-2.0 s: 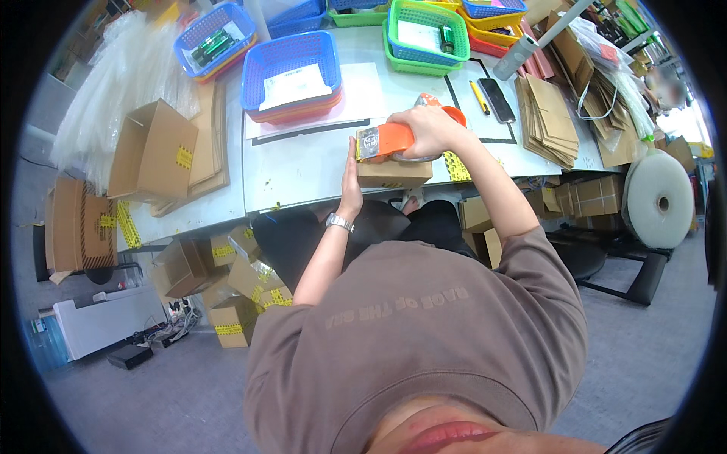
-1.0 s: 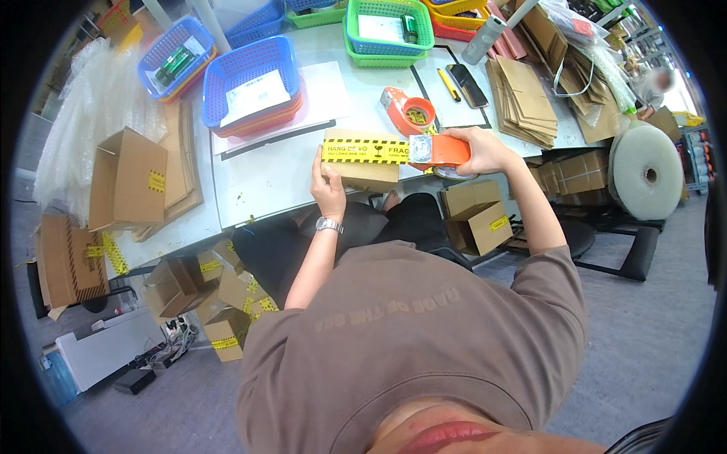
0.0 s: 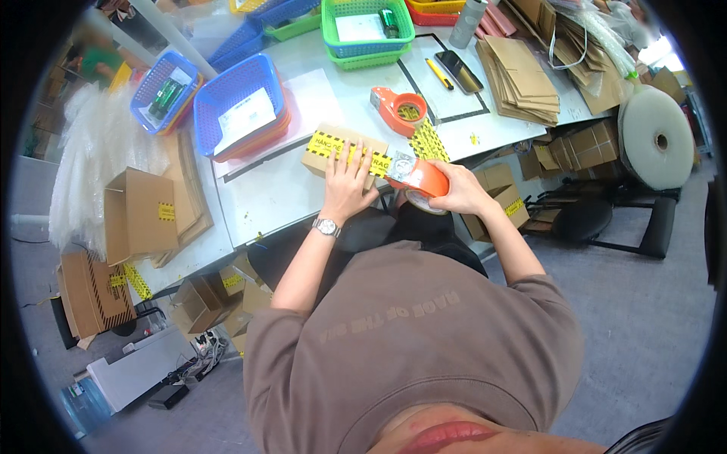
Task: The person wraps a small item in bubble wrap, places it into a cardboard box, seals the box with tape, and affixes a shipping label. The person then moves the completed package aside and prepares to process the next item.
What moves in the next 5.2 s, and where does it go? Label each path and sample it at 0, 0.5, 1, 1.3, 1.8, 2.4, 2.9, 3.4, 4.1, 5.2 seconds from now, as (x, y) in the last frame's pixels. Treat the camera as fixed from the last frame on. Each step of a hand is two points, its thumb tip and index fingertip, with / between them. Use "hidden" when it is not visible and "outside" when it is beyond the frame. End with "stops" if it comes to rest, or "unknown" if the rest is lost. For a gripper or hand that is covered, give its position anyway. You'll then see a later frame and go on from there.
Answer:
small cardboard box: (344, 157) (344, 151) (344, 148) (342, 148) (310, 193) stops
orange dispenser with yellow tape: (419, 179) (403, 181) (452, 161) (462, 105) (446, 115) (440, 126) (438, 131) stops
white shipping label: (244, 120) (244, 120) (244, 120) (244, 120) (244, 120) (244, 120) (299, 145) (394, 102) (394, 103) (387, 175)
left hand: (373, 182)/(371, 148) (370, 179)/(385, 152) (388, 188)/(384, 168) (381, 165)/(370, 130) (296, 222)/(329, 151) (266, 279)/(245, 177) (288, 160)/(292, 157) (303, 189)/(276, 120) (338, 206)/(288, 128) (367, 208)/(350, 167)
right hand: (432, 200)/(427, 165) (422, 200)/(420, 175) (458, 159)/(461, 147) (464, 117)/(473, 96) (432, 127)/(450, 105) (420, 133)/(423, 120) (402, 141)/(393, 132) (435, 126)/(429, 75) (439, 131)/(431, 75) (418, 171)/(427, 103)

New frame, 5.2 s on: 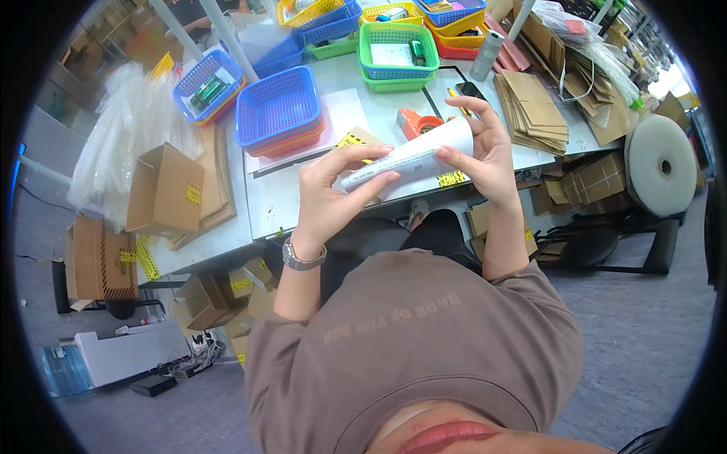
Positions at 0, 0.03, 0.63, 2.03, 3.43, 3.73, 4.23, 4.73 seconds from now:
white shipping label: (411, 159) (412, 159) (412, 166) (396, 181) (399, 185) (393, 175) (392, 189) (368, 133)
left hand: (394, 180)/(383, 144) (393, 178)/(384, 147) (397, 172)/(390, 155) (366, 156)/(363, 148) (333, 154)/(364, 138) (369, 161)/(383, 142) (332, 163)/(357, 146) (413, 202)/(414, 154)
right hand: (437, 152)/(445, 102) (438, 152)/(450, 102) (426, 168)/(430, 146) (434, 142)/(435, 135) (440, 133)/(441, 130) (406, 157)/(410, 150) (441, 143)/(464, 136) (410, 118)/(388, 131)

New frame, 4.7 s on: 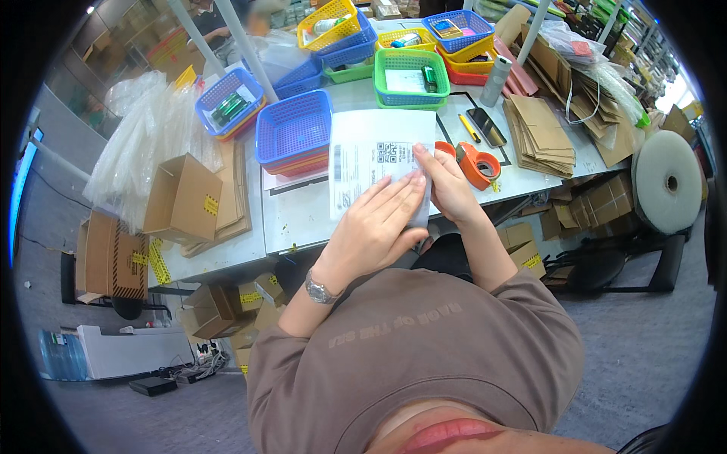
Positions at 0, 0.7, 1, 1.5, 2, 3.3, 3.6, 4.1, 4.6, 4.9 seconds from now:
white shipping label: (381, 162) (398, 182) (408, 184) (403, 192) (406, 192) (412, 192) (408, 205) stops
left hand: (420, 228)/(422, 183) (402, 191)/(409, 152) (405, 197)/(413, 164) (406, 205)/(414, 190) (404, 202)/(409, 188) (408, 202)/(406, 177) (405, 205)/(402, 188) (402, 198)/(399, 185) (375, 183)/(378, 179) (371, 178)/(374, 177)
right hand: (419, 149)/(399, 160) (408, 179)/(406, 182) (410, 183)/(418, 175) (412, 189)/(417, 181) (413, 189)/(418, 179) (429, 182)/(431, 169) (427, 186)/(426, 175) (417, 189)/(417, 181) (431, 175)/(432, 170) (430, 170)/(427, 167)

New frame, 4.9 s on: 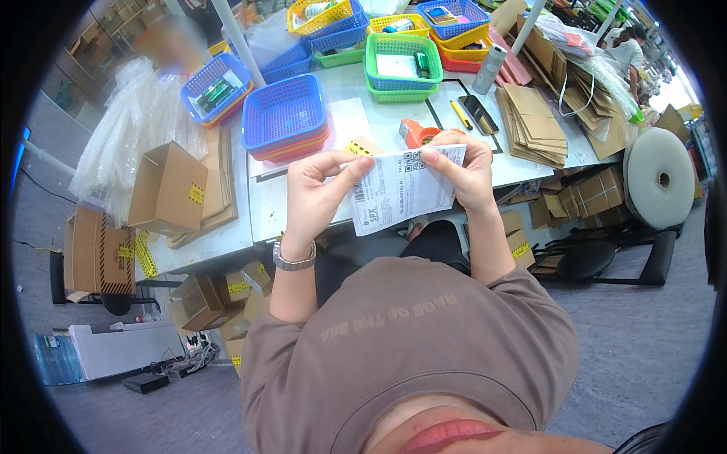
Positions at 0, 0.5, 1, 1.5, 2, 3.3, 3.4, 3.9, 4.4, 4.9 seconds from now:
small cardboard box: (363, 149) (363, 149) (363, 149) (363, 149) (363, 149) (363, 149) (363, 149) (374, 184) (374, 177) (374, 177)
white shipping label: (404, 187) (397, 179) (401, 187) (408, 165) (412, 165) (414, 176) (431, 172) (365, 150) (373, 160) (371, 160)
left hand: (364, 163)/(367, 162) (374, 150)/(369, 144) (387, 166)/(380, 166) (385, 167)/(376, 166) (386, 171)/(380, 169) (321, 150)/(322, 148) (288, 143)/(291, 143) (364, 171)/(357, 173) (366, 183)/(359, 156) (369, 193)/(360, 161)
right hand: (425, 155)/(422, 152) (415, 148)/(401, 145) (424, 150)/(421, 143) (417, 156)/(429, 136) (426, 150)/(426, 125) (444, 134)/(440, 133) (449, 135)/(448, 135) (392, 156)/(396, 157) (402, 167)/(393, 150) (398, 175)/(388, 157)

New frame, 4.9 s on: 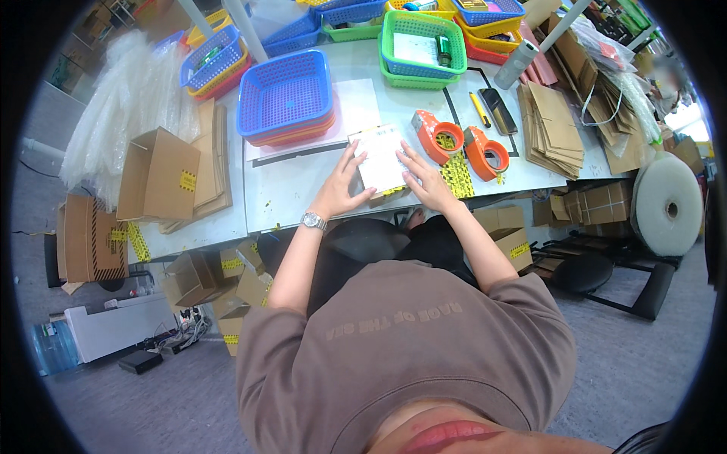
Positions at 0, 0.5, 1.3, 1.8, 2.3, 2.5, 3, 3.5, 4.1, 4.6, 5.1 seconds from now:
orange dispenser with clear tape: (438, 136) (438, 136) (438, 136) (438, 136) (438, 136) (438, 136) (438, 136) (439, 134) (457, 162) (453, 169) (440, 169)
left hand: (373, 190)/(367, 154) (372, 191)/(363, 151) (374, 189)/(370, 155) (372, 188)/(373, 157) (372, 190)/(372, 155) (372, 189)/(371, 154) (370, 188)/(371, 155) (365, 168)/(354, 139) (430, 205)/(421, 160) (397, 165)/(398, 146) (398, 159)/(396, 161)
right hand: (407, 173)/(398, 152) (406, 175)/(397, 154) (398, 158)/(398, 144) (403, 164)/(398, 144) (389, 154)/(388, 128) (390, 154)/(390, 126) (395, 158)/(392, 138) (429, 151)/(440, 134) (488, 181)/(455, 147) (457, 176)/(454, 144) (450, 178)/(449, 148)

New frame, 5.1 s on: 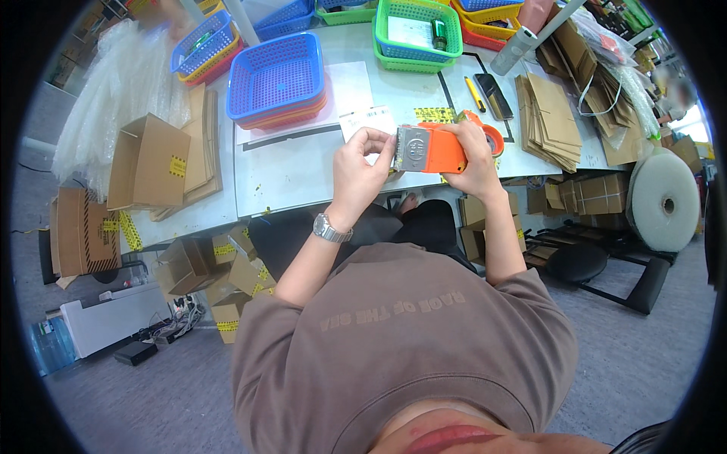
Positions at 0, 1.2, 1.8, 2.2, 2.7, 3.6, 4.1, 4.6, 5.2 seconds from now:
small cardboard box: (369, 145) (369, 145) (369, 145) (369, 145) (369, 145) (358, 154) (359, 155) (357, 158) (372, 163)
orange dispenser with clear tape: (432, 150) (453, 142) (450, 148) (445, 146) (433, 155) (426, 191) (413, 189) (437, 184) (431, 168)
white shipping label: (367, 127) (367, 127) (367, 127) (367, 127) (367, 127) (357, 145) (359, 148) (357, 151) (375, 157)
left hand: (390, 141)/(387, 143) (327, 175)/(324, 181) (338, 186)/(325, 189) (345, 180)/(330, 187) (353, 176)/(339, 180) (382, 152)/(379, 124) (387, 167)/(377, 122) (390, 168)/(391, 119) (356, 130)/(372, 136)
right hand: (443, 161)/(442, 130) (464, 146)/(454, 125) (462, 152)/(452, 132) (458, 149)/(444, 130) (448, 159)/(431, 138) (433, 203)/(412, 172) (431, 203)/(405, 178) (452, 196)/(438, 178) (446, 184)/(423, 149)

